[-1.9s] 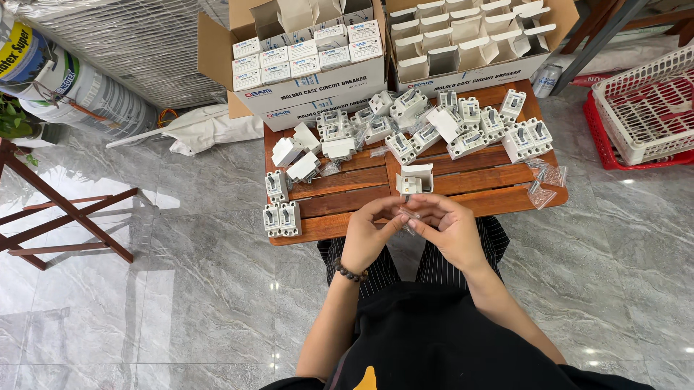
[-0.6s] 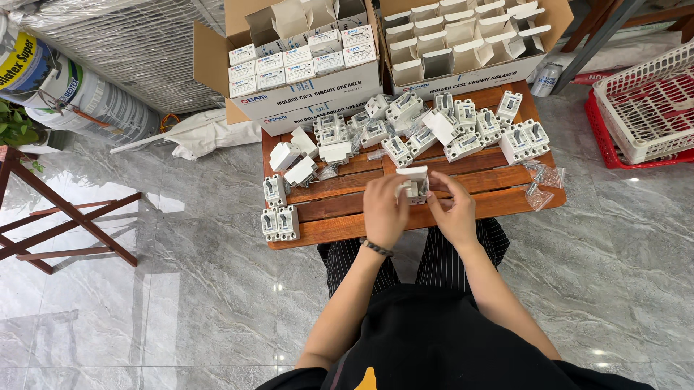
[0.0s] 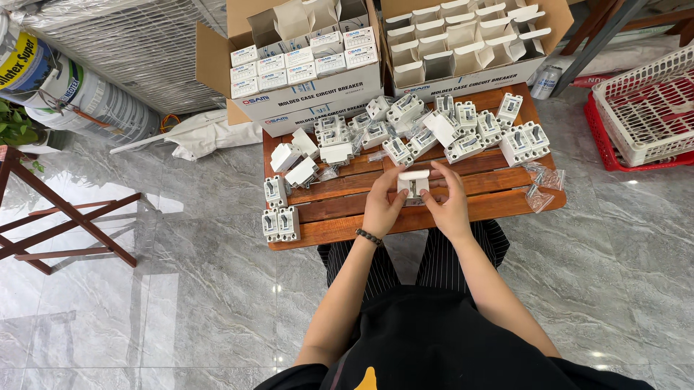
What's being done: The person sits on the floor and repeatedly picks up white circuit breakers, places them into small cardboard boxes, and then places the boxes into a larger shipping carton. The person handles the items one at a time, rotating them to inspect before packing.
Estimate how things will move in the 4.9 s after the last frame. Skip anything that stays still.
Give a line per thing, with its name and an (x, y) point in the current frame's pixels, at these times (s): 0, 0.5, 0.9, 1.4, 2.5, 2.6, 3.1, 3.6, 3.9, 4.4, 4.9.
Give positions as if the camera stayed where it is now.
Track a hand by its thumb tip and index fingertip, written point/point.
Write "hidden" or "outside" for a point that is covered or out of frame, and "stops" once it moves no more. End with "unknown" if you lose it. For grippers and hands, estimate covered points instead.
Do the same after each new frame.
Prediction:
small white cardboard box: (413, 187) (413, 191) (413, 191) (413, 191) (413, 190) (413, 188) (416, 189) (301, 94) (259, 38) (267, 34) (264, 36)
left hand: (404, 187)/(403, 164) (403, 197)/(412, 187) (404, 198)/(413, 188) (403, 202)/(413, 192) (403, 195)/(408, 188) (403, 192)/(407, 188) (417, 209)/(421, 187) (295, 101)/(298, 77) (250, 34)/(256, 6) (260, 21)/(272, 7) (255, 28)/(267, 15)
right hand: (423, 189)/(432, 165) (424, 199)/(421, 182) (424, 196)/(421, 183) (421, 195)/(423, 185) (413, 189)/(420, 177) (413, 189)/(421, 173) (424, 189)/(423, 178) (419, 200)/(417, 192) (417, 206)/(413, 202) stops

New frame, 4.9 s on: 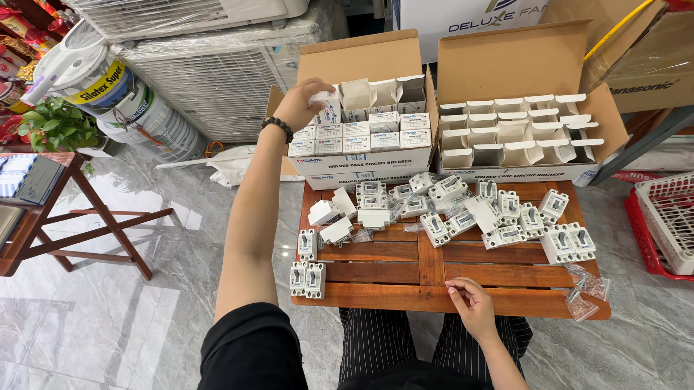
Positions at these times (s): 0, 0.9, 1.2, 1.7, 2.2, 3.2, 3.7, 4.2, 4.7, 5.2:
small white cardboard box: (326, 108) (327, 104) (329, 115) hidden hidden (303, 127) stops
small white cardboard box: (326, 100) (326, 100) (326, 100) (325, 97) (321, 90) (393, 258) (396, 268) stops
left hand: (321, 103)/(334, 94) (318, 94)/(333, 85) (318, 117)/(340, 107) (315, 104)/(320, 101) (305, 97)/(313, 88) (379, 264)/(378, 248) (387, 276)/(385, 261) (366, 277)/(364, 261) (354, 284)/(353, 270) (360, 289)/(360, 276)
right hand: (450, 289)/(445, 284) (449, 288)/(443, 283) (447, 288)/(441, 283) (446, 289)/(440, 284) (446, 288)/(440, 283) (448, 288)/(443, 284) (466, 289)/(460, 284) (556, 260)/(591, 245) (550, 233)/(561, 234) (564, 240)/(572, 240)

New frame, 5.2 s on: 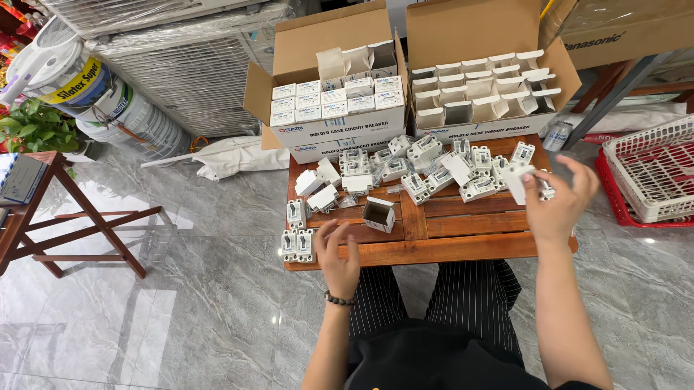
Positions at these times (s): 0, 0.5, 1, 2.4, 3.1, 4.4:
white circuit breaker: (525, 184) (412, 235) (401, 245) (416, 253) (415, 251) (407, 240)
left hand: (349, 235)/(348, 223) (388, 232)/(399, 216) (372, 243)/(386, 225) (386, 246)/(405, 239) (382, 244)/(400, 250) (388, 255)/(395, 252)
right hand: (529, 173)/(536, 173) (413, 235)/(414, 226) (410, 262)/(423, 220) (445, 245)/(439, 254) (441, 236)/(432, 254) (422, 253)/(418, 223)

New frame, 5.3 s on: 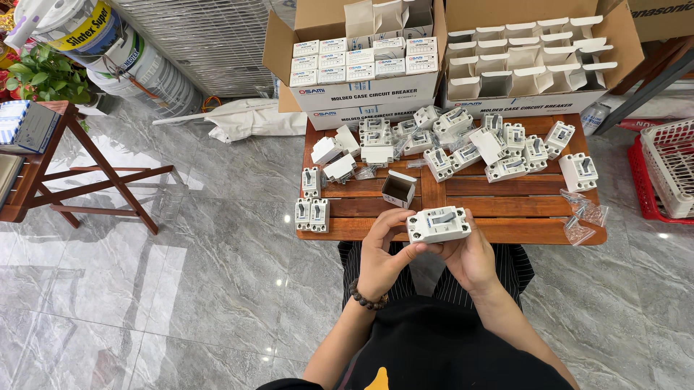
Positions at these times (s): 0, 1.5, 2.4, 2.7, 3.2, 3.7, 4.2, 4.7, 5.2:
white circuit breaker: (438, 224) (433, 223) (440, 220) (446, 221) (452, 224) (440, 217) (434, 220) (431, 213) (423, 212)
left hand: (425, 243)/(411, 211) (418, 226)/(420, 202) (421, 235)/(415, 201) (429, 237)/(424, 203) (437, 239)/(433, 207) (414, 225)/(417, 199) (405, 221)/(413, 206) (416, 228)/(405, 202) (403, 221)/(399, 192)
right hand: (470, 214)/(436, 214) (454, 218)/(460, 182) (466, 216)/(459, 189) (457, 232)/(463, 186) (442, 224)/(460, 196) (455, 232)/(455, 196) (453, 231)/(456, 200) (456, 220)/(451, 195) (442, 228)/(442, 203)

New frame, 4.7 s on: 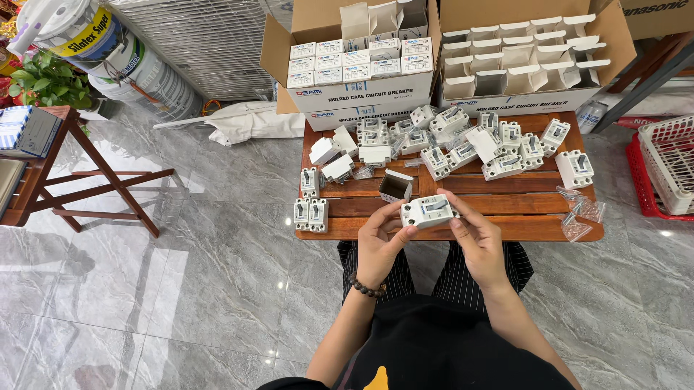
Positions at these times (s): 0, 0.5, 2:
small white cardboard box: (396, 186) (396, 186) (418, 184)
white circuit breaker: (428, 211) (421, 211) (418, 198)
left hand: (414, 226)/(402, 201) (400, 220)/(397, 191) (395, 205)/(396, 185)
right hand: (453, 218)/(448, 193) (440, 226)/(439, 202) (422, 213)/(419, 195)

